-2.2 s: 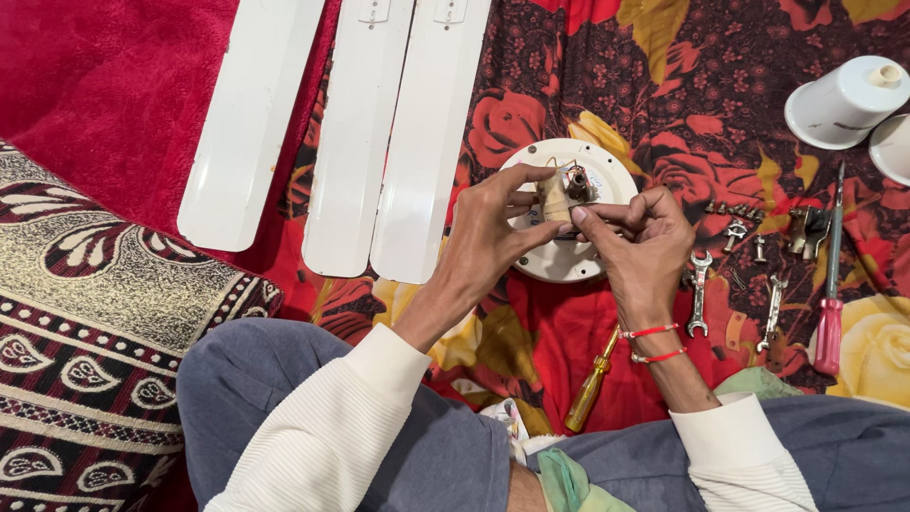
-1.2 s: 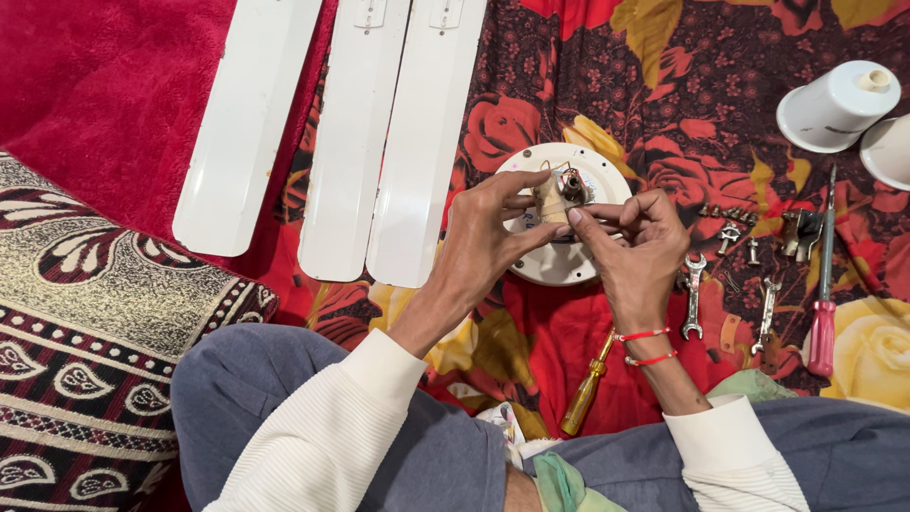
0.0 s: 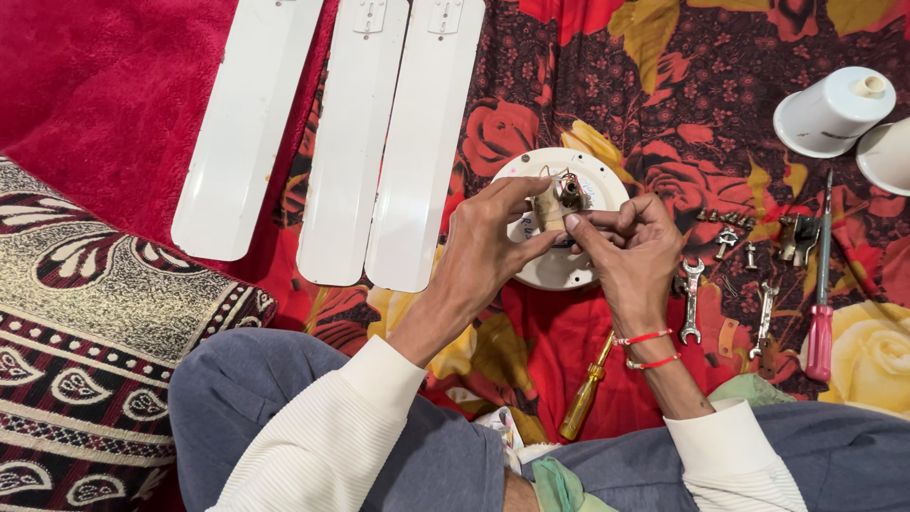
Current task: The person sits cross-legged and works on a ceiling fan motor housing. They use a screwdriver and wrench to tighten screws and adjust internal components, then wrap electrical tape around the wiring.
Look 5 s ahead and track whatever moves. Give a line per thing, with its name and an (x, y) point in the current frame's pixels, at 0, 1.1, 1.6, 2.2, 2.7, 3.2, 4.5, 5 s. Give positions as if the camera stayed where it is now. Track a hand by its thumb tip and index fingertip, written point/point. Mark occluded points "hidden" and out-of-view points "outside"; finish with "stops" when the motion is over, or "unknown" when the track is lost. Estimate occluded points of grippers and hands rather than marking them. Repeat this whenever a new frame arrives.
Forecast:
right hand: (577, 219)/(614, 223) (578, 218)/(597, 212) (574, 219)/(593, 216) (576, 214)/(595, 213) (571, 218)/(577, 211) stops

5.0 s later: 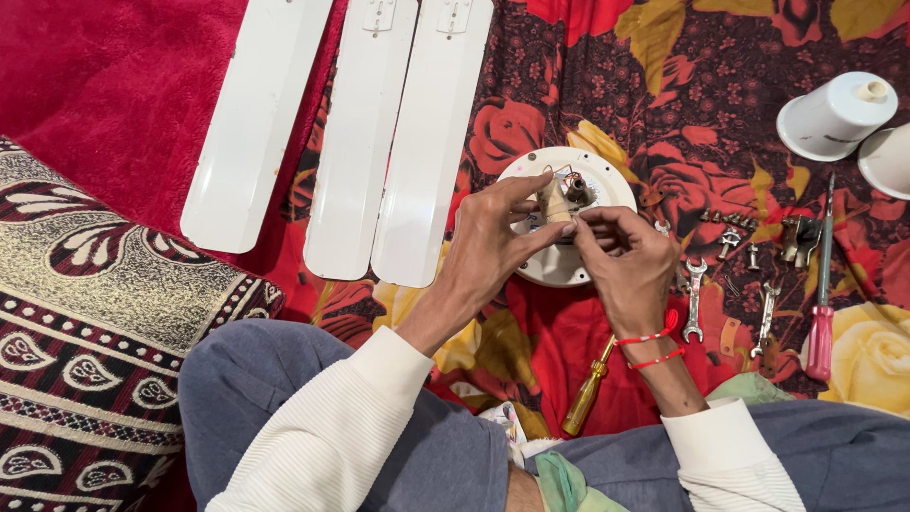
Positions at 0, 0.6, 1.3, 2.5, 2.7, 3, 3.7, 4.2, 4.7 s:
right hand: (580, 222)/(584, 214) (581, 216)/(584, 211) (580, 212)/(583, 217) (581, 215)/(588, 215) (582, 215)/(587, 214) (581, 216)/(589, 214) (582, 213)/(586, 212) (583, 214)/(583, 215) (599, 209)/(587, 218)

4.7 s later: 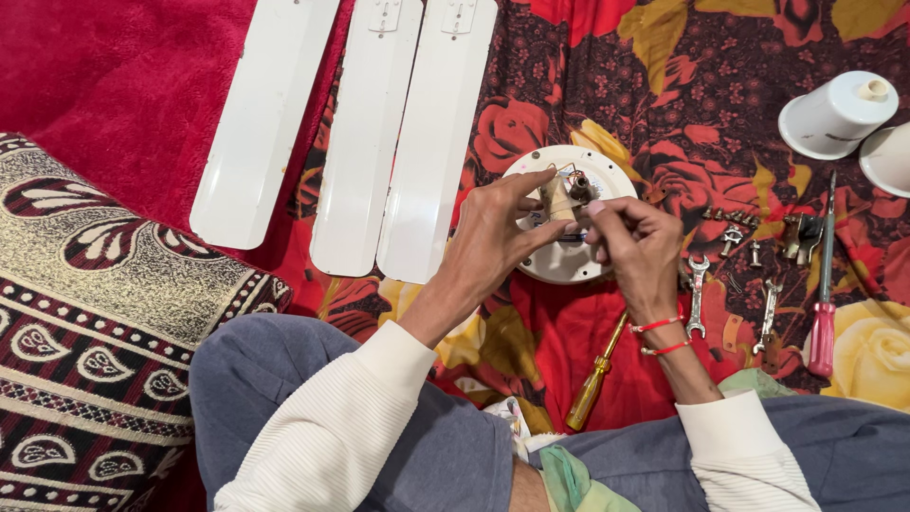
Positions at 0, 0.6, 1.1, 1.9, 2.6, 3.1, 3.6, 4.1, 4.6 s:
yellow-handled screwdriver: (601, 364) (601, 364) (619, 374) (656, 330) (634, 302) stops
left hand: (571, 225)/(554, 165) (581, 210)/(553, 144) (549, 240)/(535, 210) (610, 255)/(625, 256) (604, 252)/(614, 242) (603, 252)/(613, 245) (604, 251)/(613, 244) (605, 248)/(614, 245) (612, 246)/(618, 249)
right hand: (598, 207)/(587, 217) (661, 196)/(651, 206) (595, 364)/(641, 379) (642, 327)/(652, 324) (622, 319)/(651, 315) (620, 317)/(647, 314) (619, 317)/(645, 314) (624, 312)/(645, 313) (634, 299)/(623, 311)

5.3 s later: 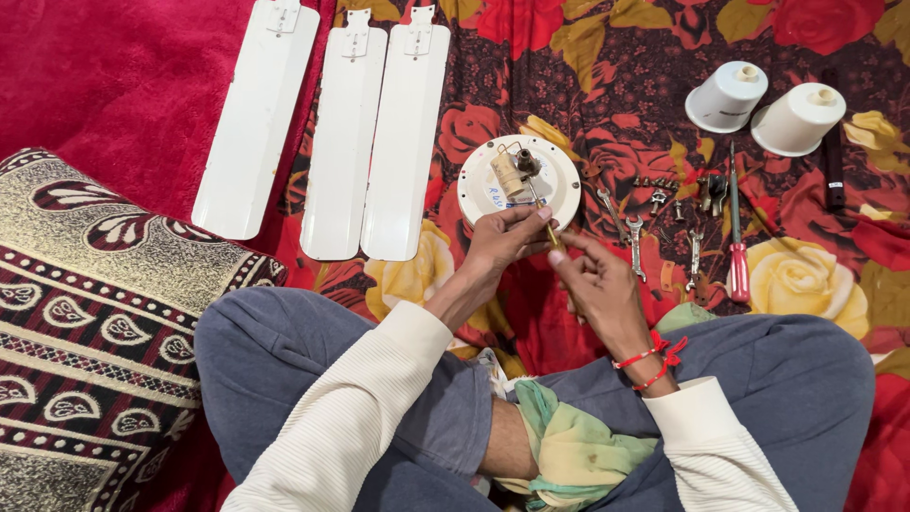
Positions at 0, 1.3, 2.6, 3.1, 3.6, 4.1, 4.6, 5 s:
left hand: (543, 210)/(551, 217) (539, 204)/(547, 210) (521, 196)/(492, 166) stops
right hand: (560, 259)/(558, 244) (557, 262)/(559, 239) (570, 249)/(571, 233) (570, 244)/(568, 232) (570, 243)/(567, 232) (573, 241)/(567, 235) (576, 235)/(553, 233) (560, 242)/(552, 231)

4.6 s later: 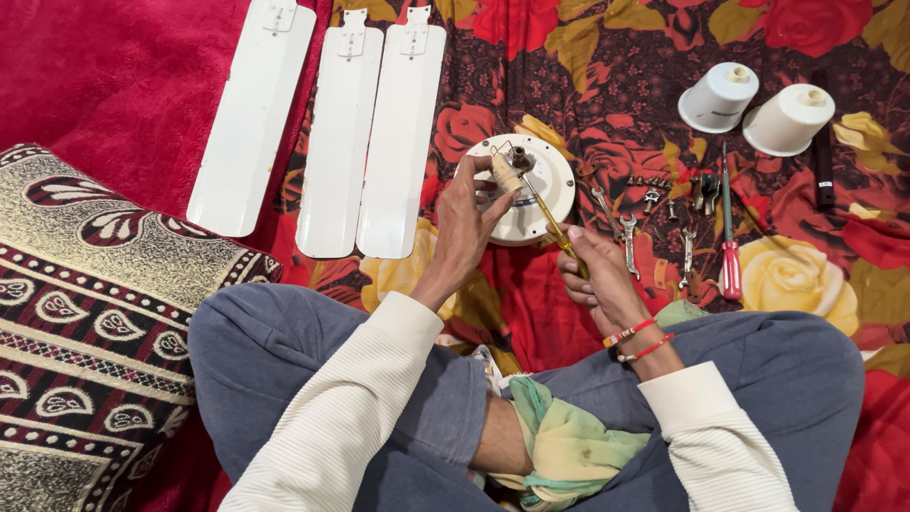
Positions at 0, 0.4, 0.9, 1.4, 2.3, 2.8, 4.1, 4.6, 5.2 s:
right hand: (574, 231)/(551, 229) (558, 238)/(550, 228) (553, 236)/(547, 231) (566, 226)/(553, 223) (555, 221)/(562, 213) (549, 211)/(550, 210) (558, 220)/(559, 208) stops

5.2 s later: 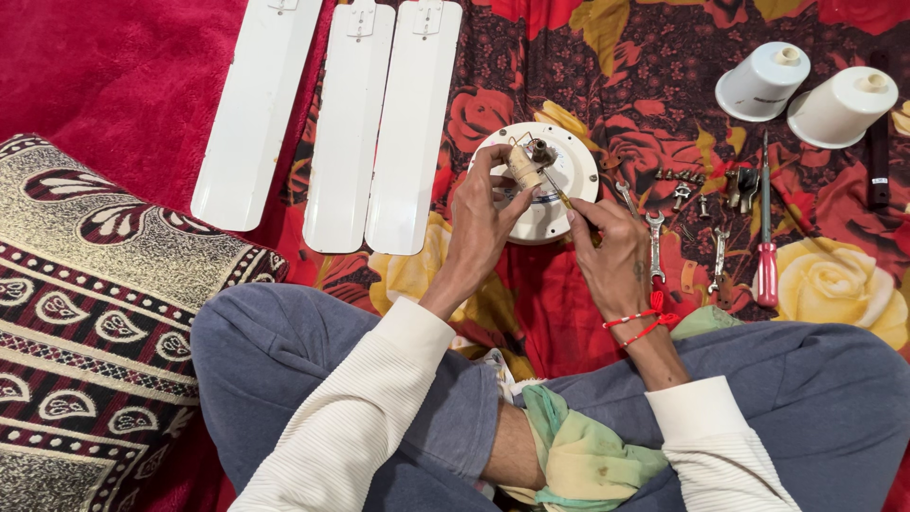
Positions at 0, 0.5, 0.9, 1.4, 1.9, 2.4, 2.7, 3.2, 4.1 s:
yellow-handled screwdriver: (573, 210) (570, 210) (569, 209) (572, 210) (572, 207) (568, 210) (579, 214) (567, 233) (579, 221)
left hand: (539, 189)/(511, 151) (536, 188)/(510, 152) (537, 190)/(511, 152) (536, 190)/(510, 152) (536, 190)/(512, 152) (536, 190)/(512, 149) (533, 188)/(485, 163) (550, 201)/(564, 209) (564, 206)/(568, 201)
right hand: (573, 213)/(575, 200) (569, 210)/(567, 197) (564, 208)/(562, 196) (571, 203)/(565, 191) (561, 200)/(566, 190) (561, 197)/(557, 204) (570, 205)/(572, 205) (556, 249)/(567, 212) (580, 244)/(581, 218)

